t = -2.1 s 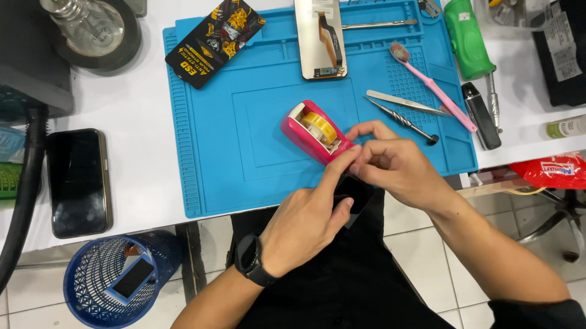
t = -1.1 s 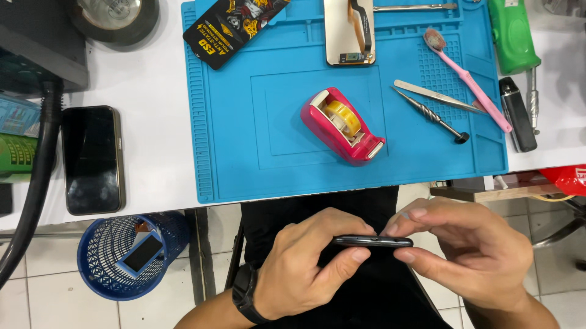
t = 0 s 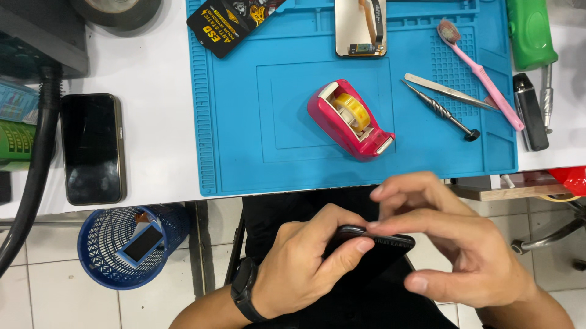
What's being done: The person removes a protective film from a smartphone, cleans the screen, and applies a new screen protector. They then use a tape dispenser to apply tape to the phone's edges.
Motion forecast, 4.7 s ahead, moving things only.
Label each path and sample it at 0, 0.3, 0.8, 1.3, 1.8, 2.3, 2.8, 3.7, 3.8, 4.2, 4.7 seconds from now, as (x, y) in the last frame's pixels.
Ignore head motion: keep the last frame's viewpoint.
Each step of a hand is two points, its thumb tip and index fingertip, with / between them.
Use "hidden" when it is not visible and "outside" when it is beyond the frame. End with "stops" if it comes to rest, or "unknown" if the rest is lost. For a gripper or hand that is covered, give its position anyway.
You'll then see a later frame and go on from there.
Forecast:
black smartphone: (372, 245) (371, 246) (373, 248) (371, 241) (373, 244) (378, 257) (363, 246) (362, 217) (362, 217) (364, 223) (371, 217)
left hand: (365, 245)/(362, 226) (371, 253)/(370, 235) (372, 250)/(368, 227) (385, 260)/(364, 229) (384, 255)/(367, 234) (384, 270)/(364, 243) (372, 243)/(368, 239) (379, 198)/(384, 141) (381, 197)/(389, 143) (382, 197)/(394, 146) (340, 183)/(347, 171)
right hand: (409, 280)/(375, 229) (405, 239)/(394, 202) (436, 240)/(437, 239) (394, 237)/(404, 239) (390, 237)/(399, 243) (385, 244)/(400, 246) (404, 188)/(392, 189) (391, 155)/(385, 153) (390, 155)/(383, 154) (389, 157)/(384, 161) (395, 222)/(423, 167)

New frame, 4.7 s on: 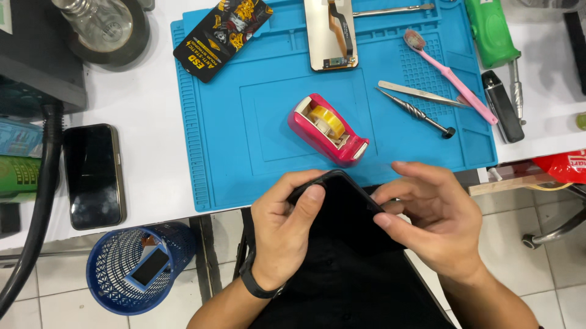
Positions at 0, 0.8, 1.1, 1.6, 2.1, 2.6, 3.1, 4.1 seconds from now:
black smartphone: (353, 218) (356, 222) (354, 222) (357, 235) (356, 260) (346, 225) (339, 218) (355, 223)
left hand: (318, 187)/(327, 176) (344, 213)/(334, 194) (343, 209)/(337, 198) (355, 230)/(339, 224) (359, 265)/(366, 215) (346, 205)/(348, 166) (349, 209)/(343, 153) (328, 221)/(325, 207)
right hand: (378, 221)/(398, 167) (401, 262)/(355, 208) (379, 238)/(366, 185) (355, 216)/(363, 216) (344, 246)/(319, 243) (356, 132)/(355, 142) (371, 154)/(369, 157) (388, 229)/(386, 191)

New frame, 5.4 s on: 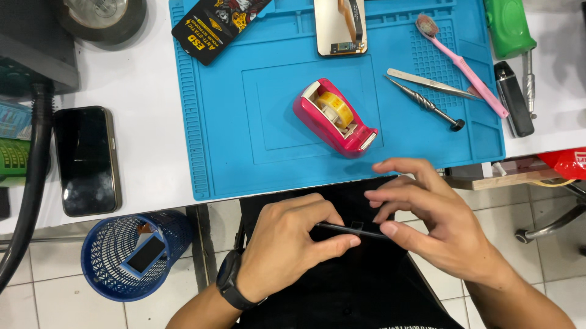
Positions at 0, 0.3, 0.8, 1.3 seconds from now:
black smartphone: (359, 235) (358, 241) (365, 266) (360, 235)
left hand: (357, 238)/(338, 230) (362, 244)/(338, 235) (368, 269)/(336, 257) (361, 234)/(345, 149)
right hand: (385, 226)/(370, 196) (354, 231)/(362, 233) (352, 249)/(344, 260) (384, 121)/(377, 123)

